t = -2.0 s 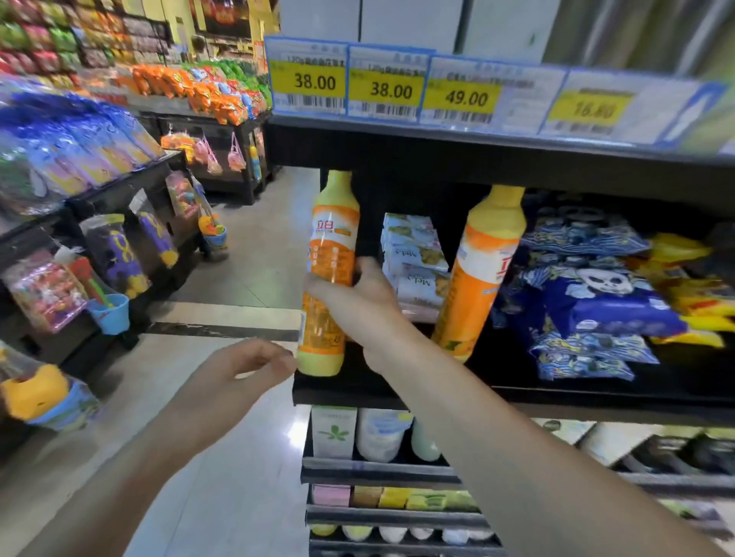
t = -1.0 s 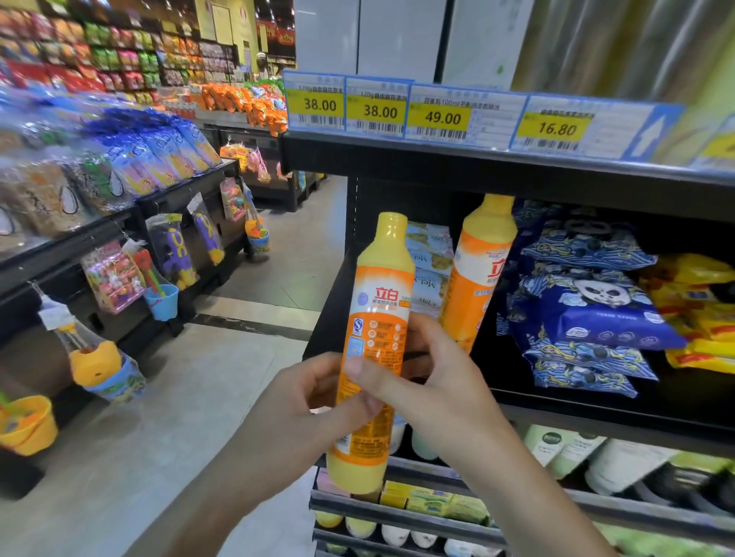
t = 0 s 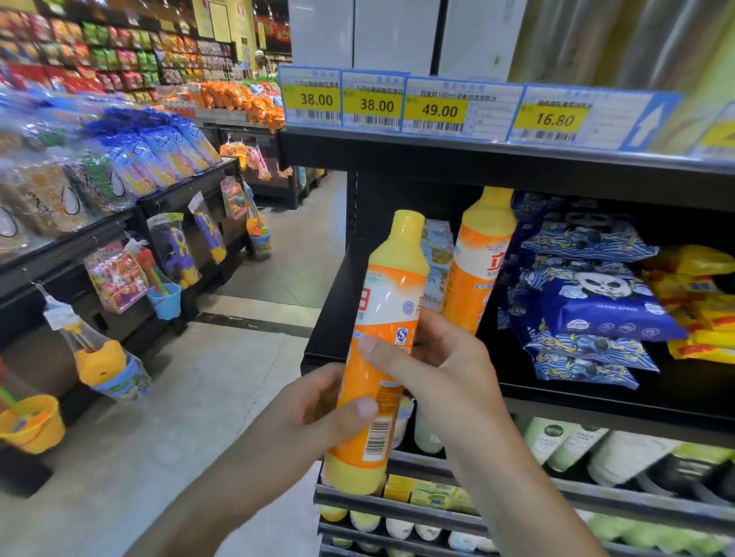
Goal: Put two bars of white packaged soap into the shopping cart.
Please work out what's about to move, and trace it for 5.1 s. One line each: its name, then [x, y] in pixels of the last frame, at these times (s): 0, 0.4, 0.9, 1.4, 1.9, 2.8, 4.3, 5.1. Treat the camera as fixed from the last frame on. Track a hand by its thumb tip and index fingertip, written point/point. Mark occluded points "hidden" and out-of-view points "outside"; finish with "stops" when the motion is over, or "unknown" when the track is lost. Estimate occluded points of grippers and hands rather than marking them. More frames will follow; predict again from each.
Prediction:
orange and yellow dish soap bottle: [380, 354] [377, 356] [383, 352] [371, 354] [379, 349] [374, 337] [382, 368] [349, 285]
left hand: [379, 396]/[384, 375] [377, 397]/[388, 375] [384, 406]/[374, 366] [394, 400]/[358, 360] [389, 391]/[375, 358] [384, 384]/[374, 356] [381, 406]/[388, 382] [360, 320]/[345, 294]
right hand: [360, 345]/[376, 315] [379, 349]/[369, 321] [373, 337]/[386, 301] [340, 345]/[397, 302] [365, 342]/[395, 298] [367, 334]/[397, 274] [381, 357]/[365, 336] [439, 297]/[508, 259]

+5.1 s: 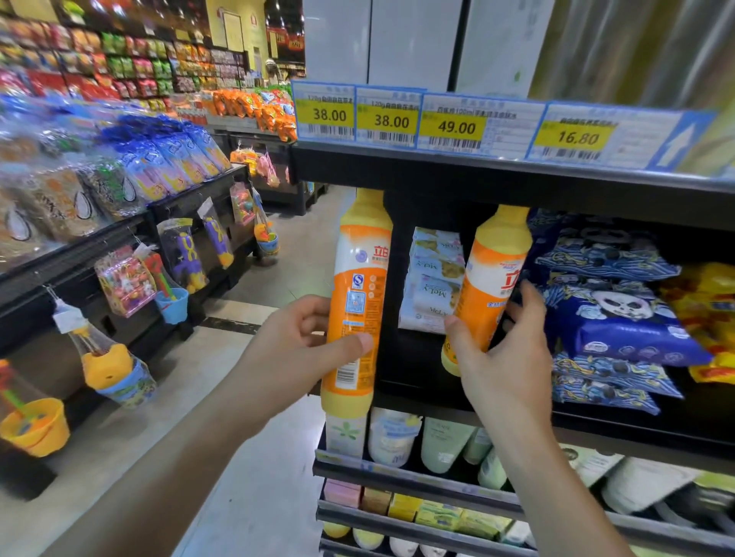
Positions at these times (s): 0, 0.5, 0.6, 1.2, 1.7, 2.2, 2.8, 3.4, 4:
orange and yellow dish soap bottle: [358, 301] [356, 252] [358, 248] [355, 234] hidden hidden hidden hidden hidden
orange and yellow dish soap bottle: [487, 289] [411, 295] [394, 287] [365, 252] [365, 242] stops
white packaged soap bar: [432, 296] [432, 296] [432, 296] [432, 296] [432, 296] [432, 296] [445, 298] [408, 322] [419, 317]
left hand: [369, 339]/[353, 310] [366, 265]/[348, 253] [369, 258]/[352, 247] [359, 242]/[361, 231] [350, 253]/[356, 229] [334, 302]/[347, 273] [394, 354]/[397, 335] [398, 324]/[387, 300] [415, 358]/[400, 291]
right hand: [450, 315]/[522, 276] [392, 306]/[411, 288] [373, 299]/[398, 277] [345, 262]/[385, 236] [350, 245]/[386, 223] [370, 282]/[383, 250] [454, 319]/[454, 290] [416, 361]/[438, 291] [431, 343]/[444, 300]

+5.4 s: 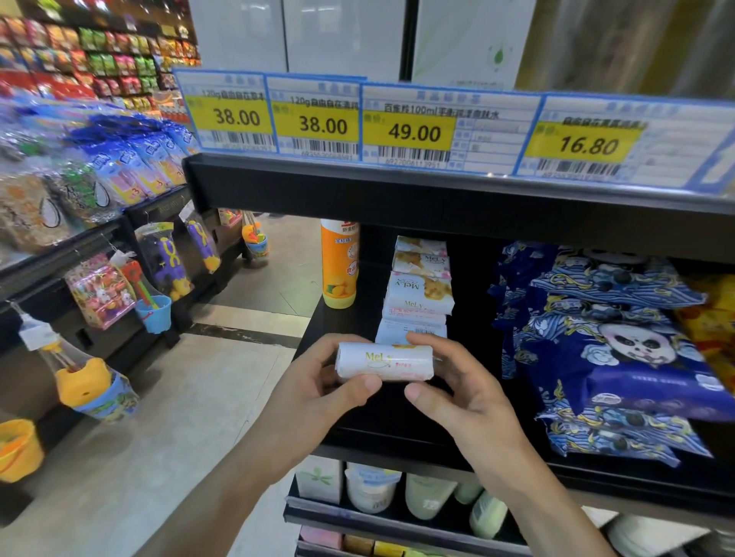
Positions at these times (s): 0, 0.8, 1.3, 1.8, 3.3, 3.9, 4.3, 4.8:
white packaged soap bar: [385, 362] [385, 367] [383, 372] [393, 358] [337, 372] [335, 356] [313, 350] [313, 350]
white packaged soap bar: [404, 333] [404, 333] [404, 333] [404, 333] [404, 333] [416, 351] [414, 374] [405, 382]
left hand: [378, 380]/[374, 347] [373, 366]/[369, 339] [372, 354]/[362, 332] [333, 358]/[365, 339] [330, 386]/[347, 360] [343, 385]/[348, 348] [411, 411]/[386, 320] [397, 417]/[380, 343]
right hand: [408, 395]/[407, 346] [413, 374]/[421, 330] [389, 416]/[397, 341] [407, 380]/[404, 340] [342, 391]/[341, 352] [422, 372]/[424, 334] [418, 413]/[431, 343] [420, 421]/[443, 350]

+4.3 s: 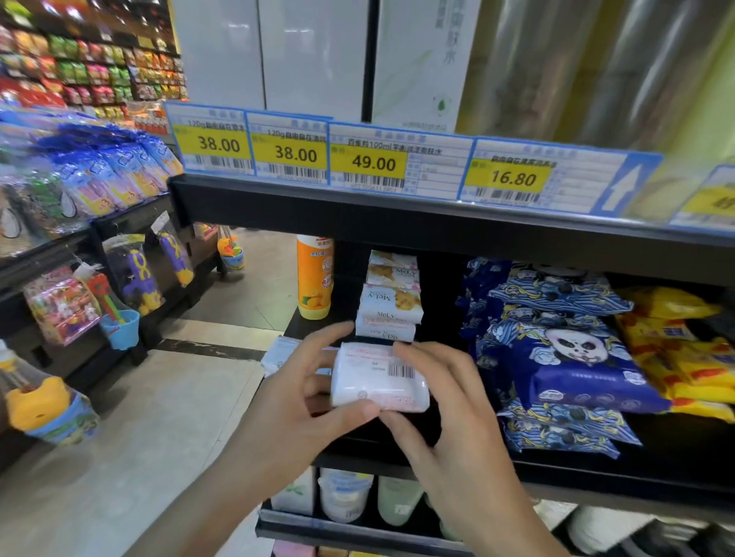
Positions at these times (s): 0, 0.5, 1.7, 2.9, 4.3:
white packaged soap bar: [287, 357] [287, 357] [287, 357] [287, 357] [309, 364]
white packaged soap bar: [380, 377] [374, 384] [380, 396] [384, 382] [384, 407]
left hand: [378, 412]/[356, 328] [365, 418]/[350, 350] [365, 402]/[364, 357] [328, 404]/[346, 330] [318, 384]/[318, 320]
right hand: [386, 415]/[397, 348] [388, 422]/[407, 354] [398, 419]/[412, 343] [390, 413]/[394, 356] [395, 424]/[403, 385]

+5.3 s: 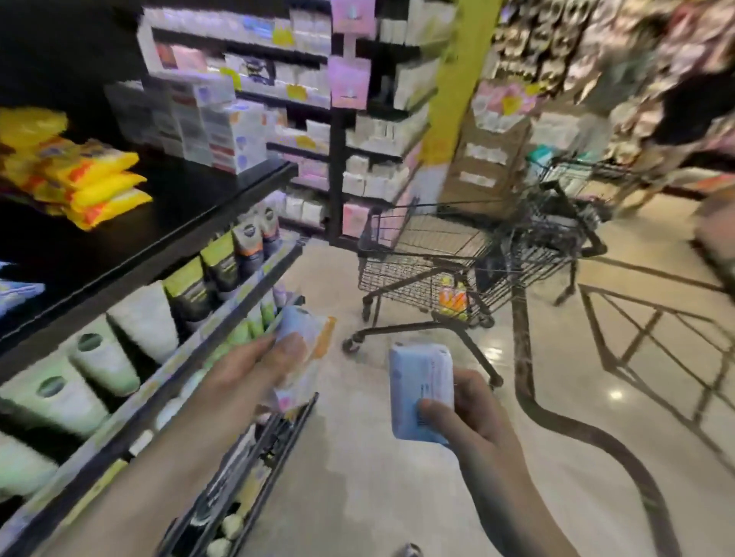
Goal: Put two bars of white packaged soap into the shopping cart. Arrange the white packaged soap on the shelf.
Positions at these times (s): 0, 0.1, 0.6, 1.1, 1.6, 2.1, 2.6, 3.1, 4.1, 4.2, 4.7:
white packaged soap bar: [301, 357] [372, 316] [441, 237] [433, 203] [440, 201] [430, 248] [420, 281] [417, 281] [453, 171] hidden hidden
white packaged soap bar: [421, 392] [457, 362] [509, 260] [479, 221] [475, 213] [447, 267] [431, 293] [433, 298] [460, 171] hidden hidden
left hand: [299, 332]/[299, 328] [363, 306]/[361, 306] [432, 227]/[428, 246] [432, 208]/[434, 207] [441, 206]/[439, 209] [429, 254]/[423, 254] [418, 289]/[413, 287] [411, 287]/[408, 289] [382, 191]/[385, 186] [379, 195]/[385, 186] [405, 359]/[407, 343]
right hand: [422, 410]/[426, 379] [456, 376]/[460, 349] [512, 263]/[508, 259] [478, 222]/[481, 218] [474, 212]/[477, 211] [447, 265]/[448, 270] [432, 290]/[438, 291] [435, 294]/[436, 298] [421, 164]/[417, 166] [414, 168]/[412, 170] [413, 276]/[411, 283]

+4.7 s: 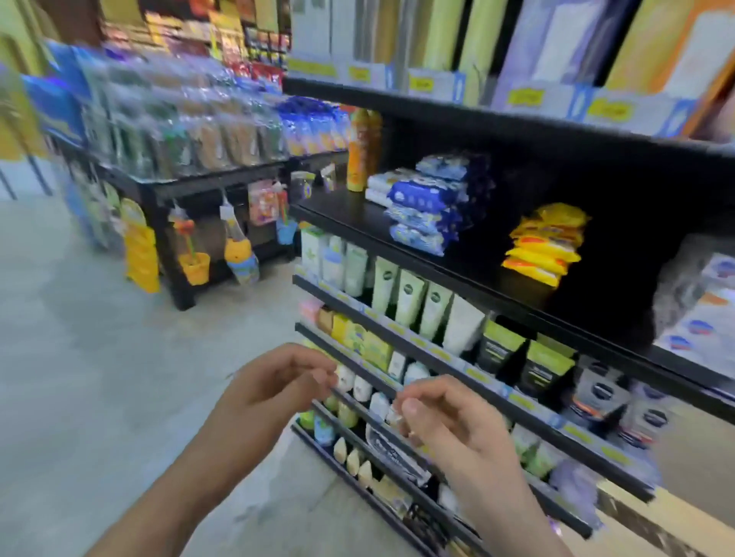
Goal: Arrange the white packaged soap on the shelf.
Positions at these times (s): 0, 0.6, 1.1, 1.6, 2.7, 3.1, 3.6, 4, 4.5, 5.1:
white packaged soap bar: [382, 183] [382, 183] [382, 183] [382, 184] [345, 186] [345, 191] [337, 187] [340, 187] [342, 190] [345, 192]
left hand: [322, 380]/[331, 378] [273, 243]/[280, 244] [328, 195]/[334, 190] [332, 201]/[342, 202] [328, 192]/[342, 169] [332, 204]/[340, 169] [334, 197]/[337, 177] [333, 192]/[341, 182] [334, 193]/[345, 183] [335, 207]/[343, 178]
right hand: [406, 405]/[400, 406] [329, 251]/[325, 247] [343, 187]/[343, 174] [385, 198]/[392, 173] [340, 203]/[357, 178] [339, 205]/[354, 182] [330, 187]/[345, 182] [335, 197]/[353, 174] [347, 193]/[355, 181] [350, 186]/[362, 180]

